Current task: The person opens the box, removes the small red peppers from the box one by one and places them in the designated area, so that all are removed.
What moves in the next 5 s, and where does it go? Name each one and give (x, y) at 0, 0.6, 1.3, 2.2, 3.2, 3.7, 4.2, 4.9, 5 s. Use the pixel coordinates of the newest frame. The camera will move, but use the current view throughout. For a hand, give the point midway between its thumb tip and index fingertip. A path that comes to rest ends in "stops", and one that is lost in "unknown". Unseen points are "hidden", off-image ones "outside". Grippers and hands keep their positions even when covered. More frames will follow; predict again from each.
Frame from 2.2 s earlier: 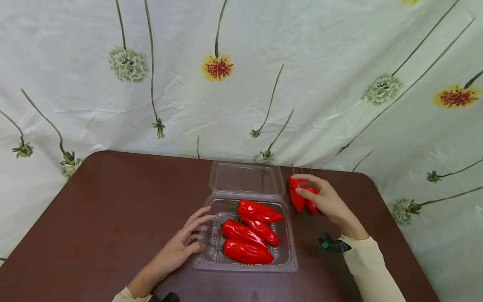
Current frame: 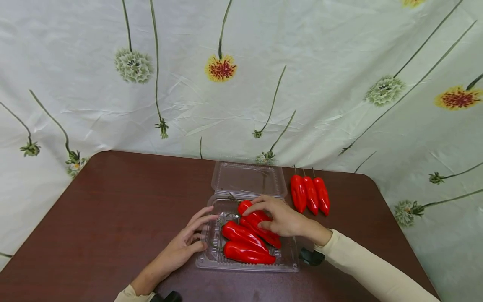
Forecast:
small red pepper: (255, 213) (255, 213) (271, 206) (299, 186) (334, 182) (336, 187) (336, 191) (335, 195) (334, 194)
right hand: (242, 219) (241, 218) (255, 203) (284, 178) (319, 173) (321, 178) (322, 181) (322, 184) (321, 185)

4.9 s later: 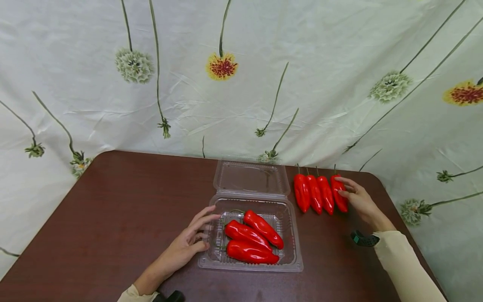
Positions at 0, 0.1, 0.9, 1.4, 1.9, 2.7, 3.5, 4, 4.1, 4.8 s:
right hand: (325, 183) (325, 184) (325, 184) (328, 183) (327, 177) (265, 218) (237, 252) (232, 254) stops

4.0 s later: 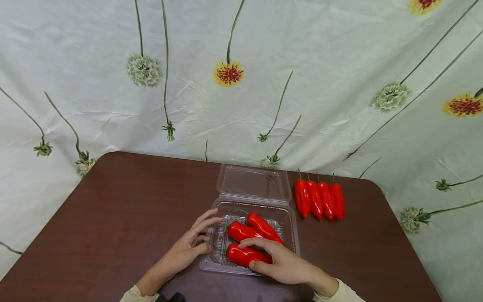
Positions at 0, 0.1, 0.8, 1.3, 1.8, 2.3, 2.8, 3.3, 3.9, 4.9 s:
small red pepper: (249, 257) (249, 257) (251, 254) (253, 248) (262, 239) (274, 236) (289, 233) (308, 230) (314, 239) (313, 243)
right hand: (234, 256) (233, 256) (233, 253) (237, 245) (245, 233) (256, 227) (275, 215) (294, 213) (297, 224) (296, 233)

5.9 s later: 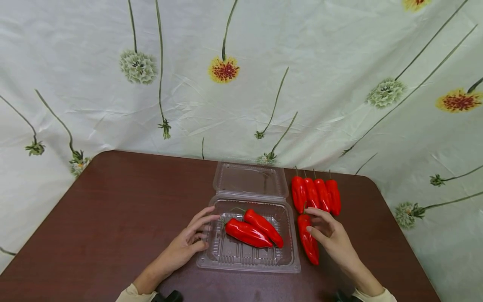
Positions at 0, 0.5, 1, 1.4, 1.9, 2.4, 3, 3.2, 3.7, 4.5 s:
small red pepper: (264, 227) (264, 227) (264, 227) (257, 224) (258, 226) (255, 236) (261, 233) (266, 229) (272, 220) (302, 217)
right hand: (295, 218) (270, 218) (251, 222) (245, 224) (243, 226) (242, 232) (244, 231) (246, 225) (254, 215) (285, 205)

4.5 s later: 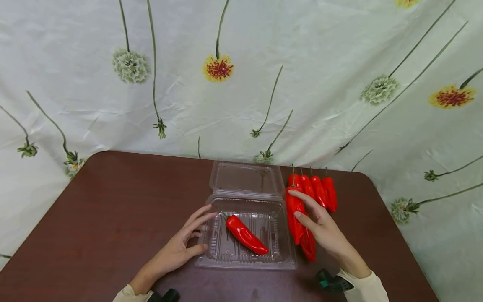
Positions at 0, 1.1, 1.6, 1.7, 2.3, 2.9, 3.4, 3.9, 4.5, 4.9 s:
small red pepper: (295, 215) (326, 234) (323, 238) (324, 238) (322, 241) (316, 239) stops
right hand: (281, 203) (310, 219) (306, 225) (306, 225) (303, 223) (309, 214) (285, 217) (252, 227) (227, 232) (225, 234)

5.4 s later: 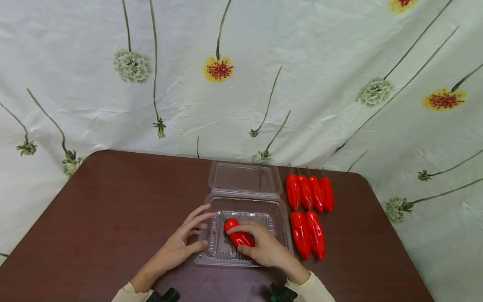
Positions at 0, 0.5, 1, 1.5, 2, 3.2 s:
small red pepper: (241, 237) (244, 229) (274, 216) (312, 212) (332, 230) (328, 238)
right hand: (224, 240) (227, 231) (255, 212) (296, 206) (317, 218) (311, 225)

